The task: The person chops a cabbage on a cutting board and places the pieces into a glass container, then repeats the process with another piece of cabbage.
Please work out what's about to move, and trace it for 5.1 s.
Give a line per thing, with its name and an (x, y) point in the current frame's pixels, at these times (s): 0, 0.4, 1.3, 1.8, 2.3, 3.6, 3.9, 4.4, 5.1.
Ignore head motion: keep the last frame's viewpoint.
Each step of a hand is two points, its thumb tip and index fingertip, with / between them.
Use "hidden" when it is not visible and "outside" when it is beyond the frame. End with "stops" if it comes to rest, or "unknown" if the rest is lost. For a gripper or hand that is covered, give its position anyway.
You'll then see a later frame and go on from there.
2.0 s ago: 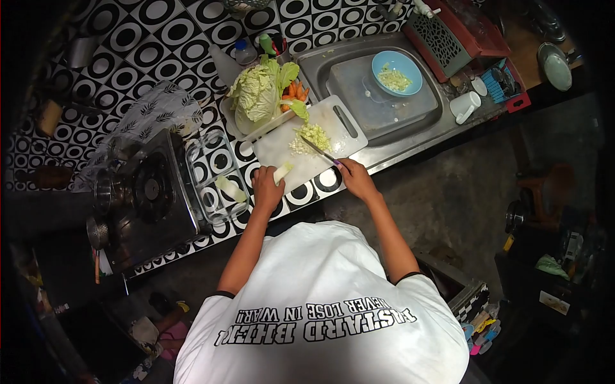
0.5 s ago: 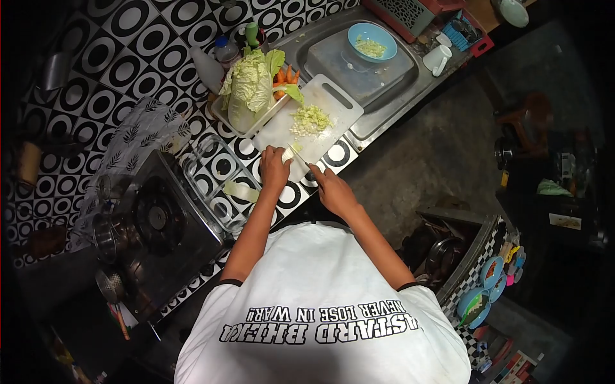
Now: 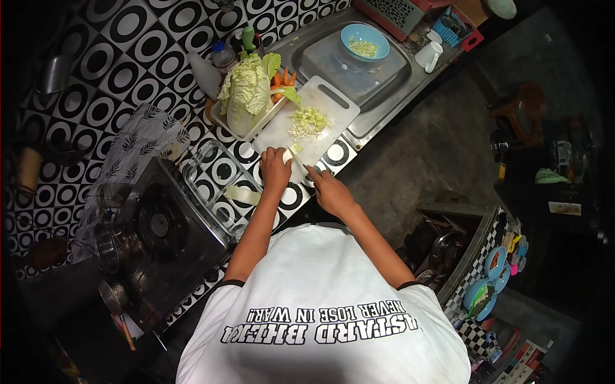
right hand: (320, 188)/(310, 165) (318, 189)/(308, 165) (315, 187)/(303, 162) (310, 178)/(300, 159) (306, 178)/(300, 163) (306, 185)/(306, 182) (305, 182)/(306, 176) (311, 189)/(307, 176) (327, 186)/(317, 163)

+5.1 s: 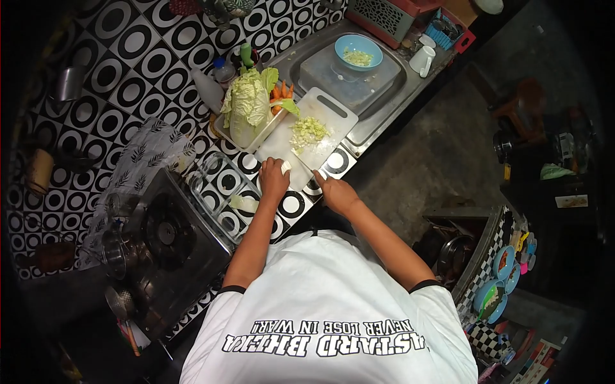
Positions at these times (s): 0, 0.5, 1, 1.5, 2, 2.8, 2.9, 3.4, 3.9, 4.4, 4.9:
kitchen knife: (307, 166) (302, 168) (298, 171) (296, 173) (300, 173) (294, 173) (294, 173) (291, 171) (294, 173) (294, 176) (297, 180)
right hand: (328, 193)/(316, 170) (323, 193)/(311, 171) (318, 195)/(306, 172) (314, 196)/(304, 175) (318, 194)/(309, 174) (305, 196)/(301, 176) (305, 195)/(300, 176) (299, 188)/(298, 182) (303, 192)/(303, 179) (309, 203)/(304, 180) (315, 208)/(306, 183)

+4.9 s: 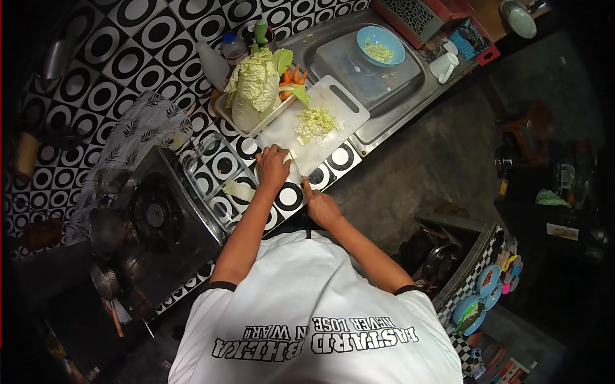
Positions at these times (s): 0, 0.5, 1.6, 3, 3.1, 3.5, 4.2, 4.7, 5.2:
kitchen knife: (298, 172) (295, 163) (292, 148) (294, 158) (293, 157) (293, 158) stops
right hand: (313, 203)/(307, 177) (311, 191)/(303, 166) (320, 169)/(302, 149) (317, 176)/(300, 156) (317, 177)/(300, 156) (318, 180)/(300, 159) stops

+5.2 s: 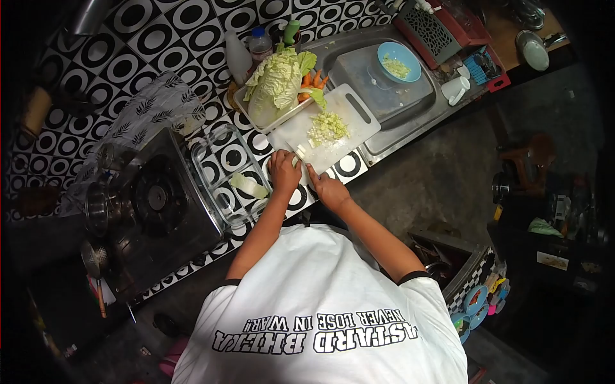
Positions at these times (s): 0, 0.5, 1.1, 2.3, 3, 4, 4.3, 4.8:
kitchen knife: (304, 163) (307, 166) (308, 167) (306, 158) (313, 154) (310, 160) (312, 158) (322, 153)
right hand: (322, 187)/(310, 164) (324, 190)/(313, 167) (328, 193)/(316, 170) (328, 180)/(314, 158) (338, 179)/(322, 156) (335, 185)/(320, 161) (336, 183)/(321, 158) (343, 181)/(331, 156)

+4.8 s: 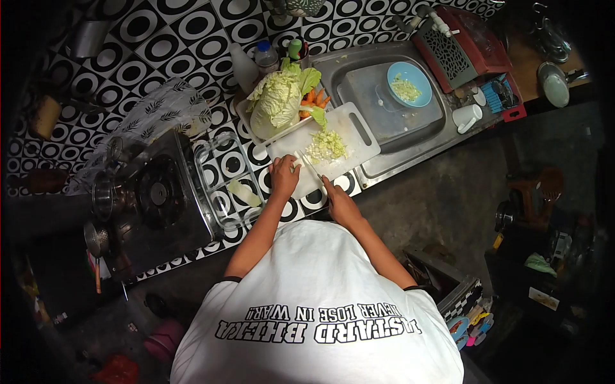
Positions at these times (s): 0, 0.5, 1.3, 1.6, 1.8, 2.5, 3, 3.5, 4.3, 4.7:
kitchen knife: (316, 172) (320, 172) (318, 179) (318, 179) (318, 179) (313, 179) (310, 180) (308, 184) (304, 186) (304, 187)
pale cabbage stalk piece: (296, 164) (288, 166) (295, 173) (295, 175) (296, 177) (294, 170) stops
left hand: (299, 168)/(295, 160) (289, 168)/(289, 162) (295, 174)/(292, 171) (295, 176)/(294, 173) (297, 180)/(296, 175) (294, 177)/(294, 168) (295, 175)/(296, 167) (296, 174)/(295, 170) (294, 173)/(296, 165) (294, 169)/(295, 164)
right hand: (333, 202)/(324, 176) (338, 203)/(329, 178) (341, 207)/(330, 185) (340, 207)/(329, 184) (339, 207)/(328, 184) (335, 205)/(323, 182) (327, 208)/(320, 186) (321, 210)/(318, 190) (309, 214)/(312, 194) (309, 213)/(311, 194)

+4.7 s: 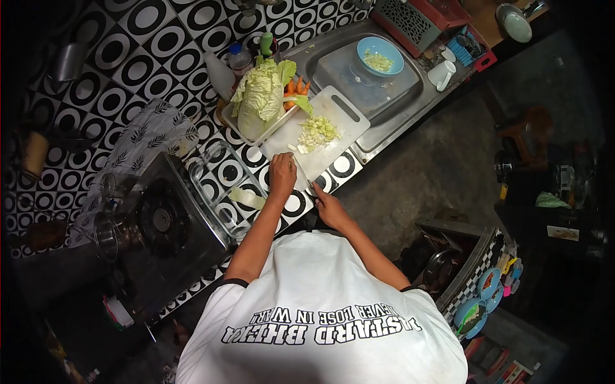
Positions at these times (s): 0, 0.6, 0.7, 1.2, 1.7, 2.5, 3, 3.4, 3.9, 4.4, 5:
left hand: (292, 161)/(292, 156) (292, 163)/(291, 155) (292, 163)/(289, 154) (293, 167)/(291, 159) (294, 168)/(293, 160) (300, 176)/(293, 160) (297, 179)/(293, 163) (295, 183)/(293, 164) stops

